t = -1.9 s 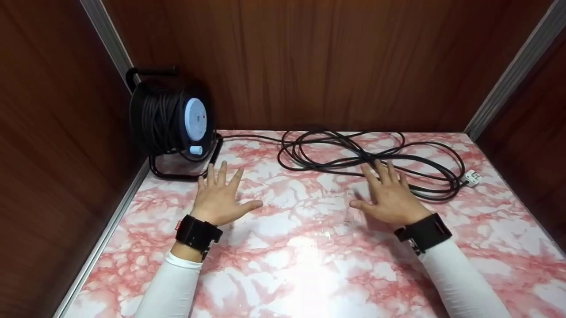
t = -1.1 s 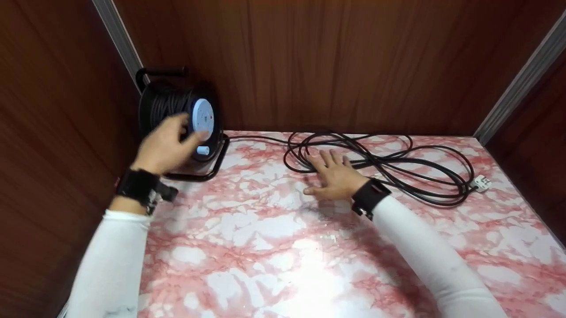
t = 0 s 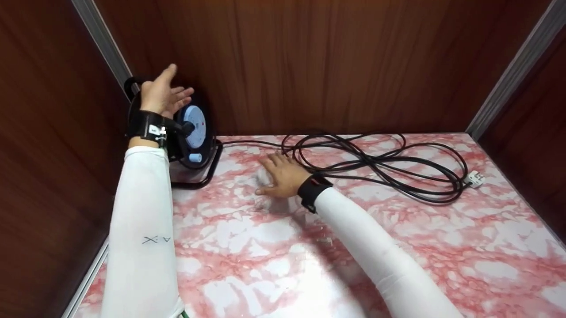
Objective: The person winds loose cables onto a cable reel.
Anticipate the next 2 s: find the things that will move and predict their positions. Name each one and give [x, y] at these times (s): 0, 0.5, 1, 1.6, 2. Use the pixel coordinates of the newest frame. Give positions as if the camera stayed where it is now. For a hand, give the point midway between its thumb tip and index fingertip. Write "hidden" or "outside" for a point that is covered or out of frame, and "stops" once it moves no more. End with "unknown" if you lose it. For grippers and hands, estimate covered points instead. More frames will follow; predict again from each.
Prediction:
black cable reel with blue socket face: [179, 131] [180, 130] [193, 139] [202, 147] [208, 149]
left hand: [170, 69] [158, 67] [177, 71] [189, 91] [198, 95]

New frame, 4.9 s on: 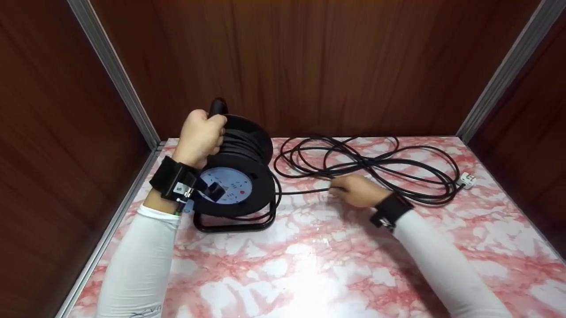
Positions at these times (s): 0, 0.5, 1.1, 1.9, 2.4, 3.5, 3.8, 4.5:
left hand: [227, 118] [227, 119] [228, 119] [203, 109] [195, 210] [181, 188] [189, 171] [225, 170]
right hand: [333, 190] [332, 192] [279, 207] [281, 209] [283, 211] [319, 209] [305, 211] [282, 215]

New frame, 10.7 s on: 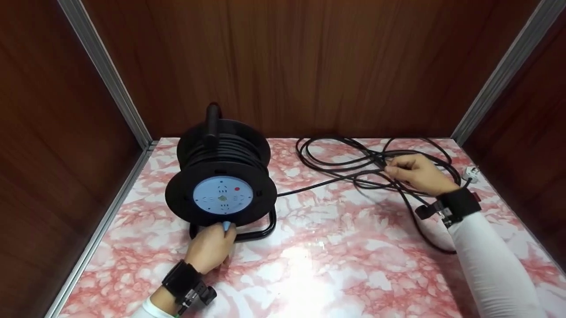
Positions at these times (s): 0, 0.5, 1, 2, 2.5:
left hand: [236, 232] [233, 231] [229, 232] [182, 191] [185, 183]
right hand: [393, 171] [393, 189] [393, 193] [355, 202] [370, 157]

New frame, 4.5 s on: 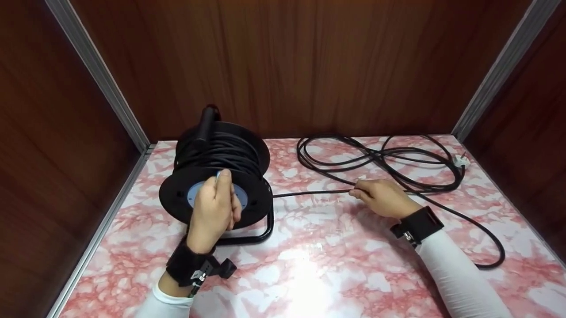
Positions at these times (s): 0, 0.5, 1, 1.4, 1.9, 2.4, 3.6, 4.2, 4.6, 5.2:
left hand: [235, 180] [238, 180] [239, 180] [239, 181] [239, 181] [258, 187] [270, 209] [269, 213] [266, 219] [266, 219]
right hand: [357, 192] [356, 194] [355, 194] [356, 194] [356, 194] [352, 195] [349, 195] [366, 188] [371, 179] [397, 163]

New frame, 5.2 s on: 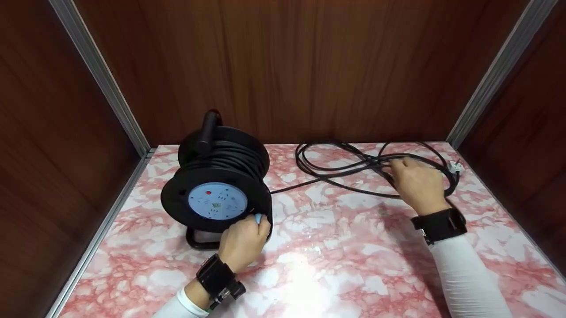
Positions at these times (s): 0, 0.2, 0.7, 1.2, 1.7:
left hand: [266, 223] [265, 223] [260, 226] [254, 229] [250, 231]
right hand: [394, 169] [396, 183] [411, 176] [412, 176] [417, 177]

